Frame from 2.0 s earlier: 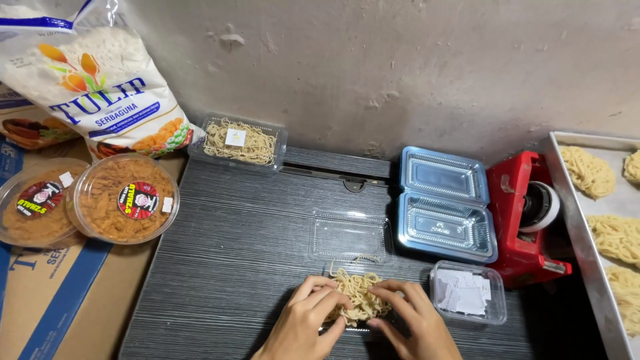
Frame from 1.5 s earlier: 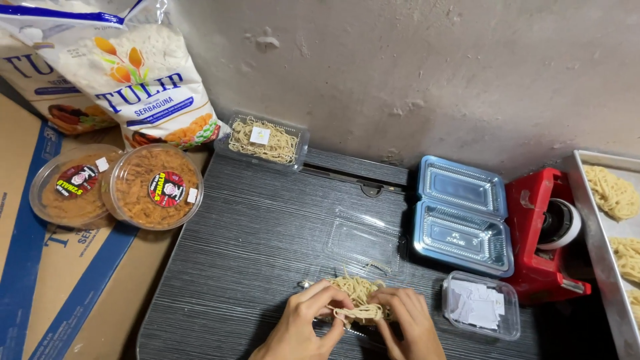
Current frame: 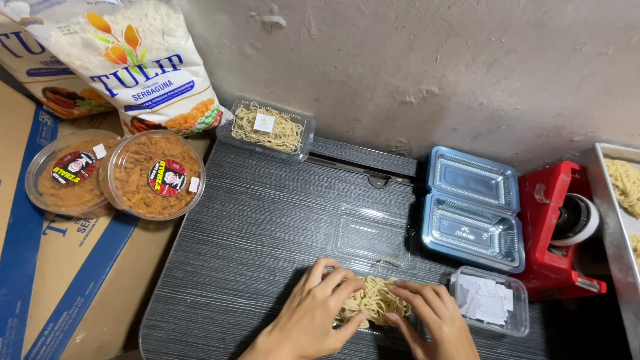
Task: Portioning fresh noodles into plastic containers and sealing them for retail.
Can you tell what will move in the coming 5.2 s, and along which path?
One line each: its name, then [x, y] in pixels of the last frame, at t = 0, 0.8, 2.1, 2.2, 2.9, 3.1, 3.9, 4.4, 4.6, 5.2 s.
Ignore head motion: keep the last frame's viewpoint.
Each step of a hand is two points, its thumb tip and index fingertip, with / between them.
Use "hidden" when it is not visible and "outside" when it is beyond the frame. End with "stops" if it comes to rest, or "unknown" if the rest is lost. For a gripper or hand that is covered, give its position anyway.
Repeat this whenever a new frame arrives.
portion of yellow noodles: [372, 301] [352, 302] [351, 306] [349, 308] [368, 308] [369, 312] [371, 309] [363, 310] stops
left hand: [366, 316]/[363, 287] [353, 299]/[361, 279] [332, 299]/[338, 286] [329, 294]/[342, 288] [355, 290]/[360, 282] [361, 294]/[365, 283] [360, 290]/[368, 274] [349, 277]/[357, 264] [348, 277]/[356, 266] [351, 296]/[355, 288]
right hand: [388, 316]/[390, 289] [359, 305]/[370, 290] [361, 293]/[364, 289] [357, 294]/[356, 286] [397, 302]/[395, 288] [383, 305]/[388, 296] [389, 295]/[381, 284] [361, 288]/[365, 284] [362, 300]/[365, 291] [364, 295]/[366, 293]

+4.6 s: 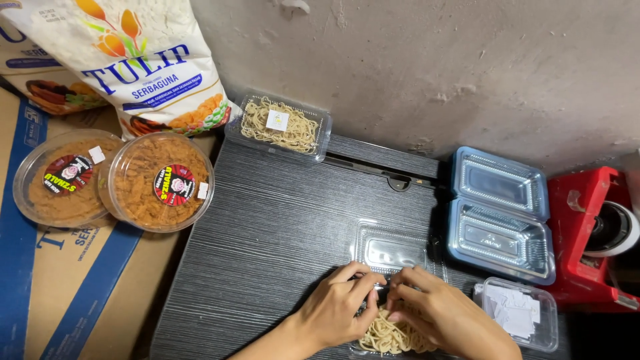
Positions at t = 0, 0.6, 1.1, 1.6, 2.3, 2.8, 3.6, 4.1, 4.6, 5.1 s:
portion of yellow noodles: [388, 331] [386, 329] [403, 323] [401, 321] [404, 323] [401, 323] [400, 316] [394, 314] [388, 312] [396, 309]
left hand: [374, 293]/[382, 281] [378, 316]/[382, 305] [394, 310]/[389, 303] [391, 299]/[386, 300] [399, 316]/[395, 309] [399, 319]/[400, 301] [394, 327]/[391, 302] [400, 345]/[404, 293] [399, 319]/[404, 290] [400, 328]/[394, 309]
right hand: [388, 317]/[390, 307] [389, 310]/[391, 308] [436, 310]/[428, 307] [442, 313]/[422, 309] [442, 315]/[422, 309] [430, 312]/[424, 309] [418, 305]/[411, 288] [414, 318]/[418, 308] [394, 329]/[406, 312] [398, 325]/[410, 308]

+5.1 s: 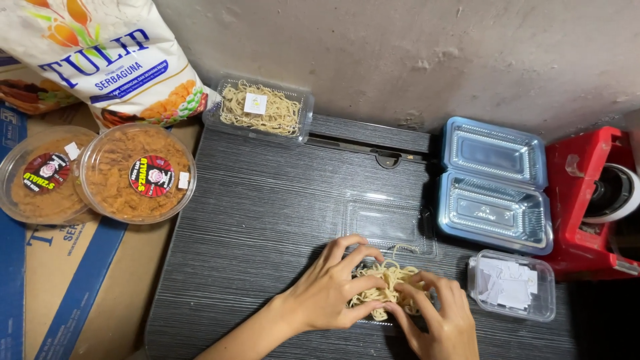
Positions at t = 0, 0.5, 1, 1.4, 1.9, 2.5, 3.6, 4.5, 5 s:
left hand: [386, 306]/[380, 288] [383, 316]/[383, 296] [380, 290]/[378, 288] [381, 300]/[376, 292] [384, 305]/[377, 294] [372, 294]/[371, 273] [378, 299]/[375, 285] [374, 301]/[375, 274] [373, 282]/[383, 275]
right hand: [387, 303]/[399, 286] [389, 310]/[394, 306] [391, 320]/[391, 290] [401, 309]/[398, 305] [396, 315]/[400, 293] [399, 305]/[401, 282] [383, 308]/[386, 292] [403, 311]/[406, 279] [422, 300]/[416, 289]

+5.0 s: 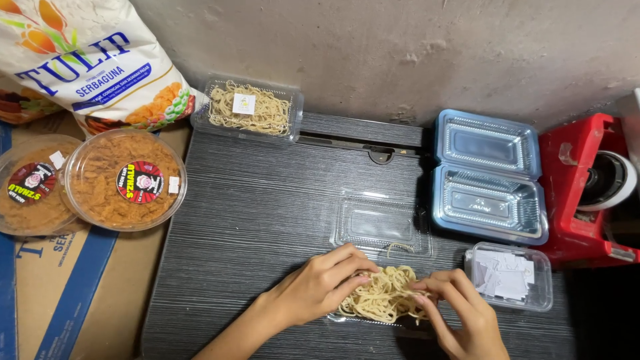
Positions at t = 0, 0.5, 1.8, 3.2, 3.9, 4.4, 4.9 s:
portion of yellow noodles: [383, 294] [358, 292] [364, 299] [364, 302] [366, 298] stops
left hand: [368, 281]/[379, 272] [342, 286]/[348, 266] [351, 288]/[367, 269] [358, 294]/[361, 280] [350, 296]/[367, 273] [356, 291]/[370, 267] [358, 300]/[371, 262]
right hand: [419, 297]/[412, 285] [359, 300]/[359, 260] [369, 296]/[377, 278] [375, 292]/[373, 284] [374, 289]/[373, 280] [379, 285]/[377, 278] [372, 288]/[371, 277]

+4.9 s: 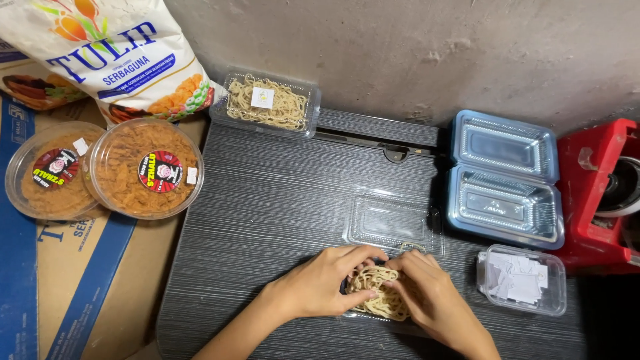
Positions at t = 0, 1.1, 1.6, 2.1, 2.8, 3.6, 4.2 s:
portion of yellow noodles: [379, 292] [381, 288] [390, 293] [391, 291] [391, 290] [397, 289] [398, 290]
left hand: [372, 296]/[385, 260] [377, 286]/[381, 255] [378, 282]/[381, 276] [386, 309]/[394, 282] [381, 305]/[386, 290] [387, 315]/[401, 288] [386, 313]/[382, 288]
right hand: [385, 285]/[384, 274] [388, 280]/[390, 256] [403, 295]/[395, 271] [407, 305]/[409, 295] [399, 308]/[406, 274] [409, 300]/[417, 287] [424, 297]/[425, 293]

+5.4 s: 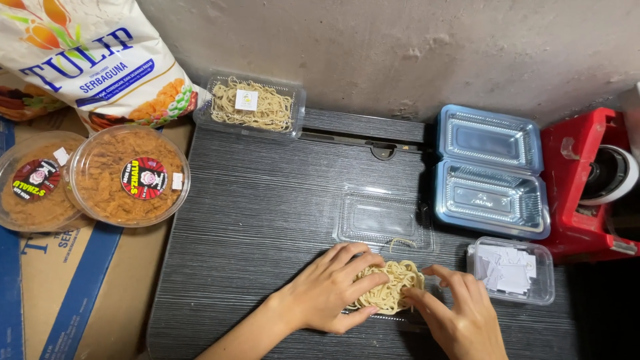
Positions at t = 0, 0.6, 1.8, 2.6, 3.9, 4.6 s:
left hand: [377, 309]/[384, 279] [375, 309]/[373, 284] [381, 301]/[375, 291] [376, 306]/[379, 280] [370, 295]/[369, 294] [351, 308]/[358, 302]
right hand: [410, 297]/[408, 289] [405, 302]/[414, 292] [420, 285]/[421, 278] [407, 297]/[406, 296] [403, 303]/[400, 293] [393, 312]/[412, 309]

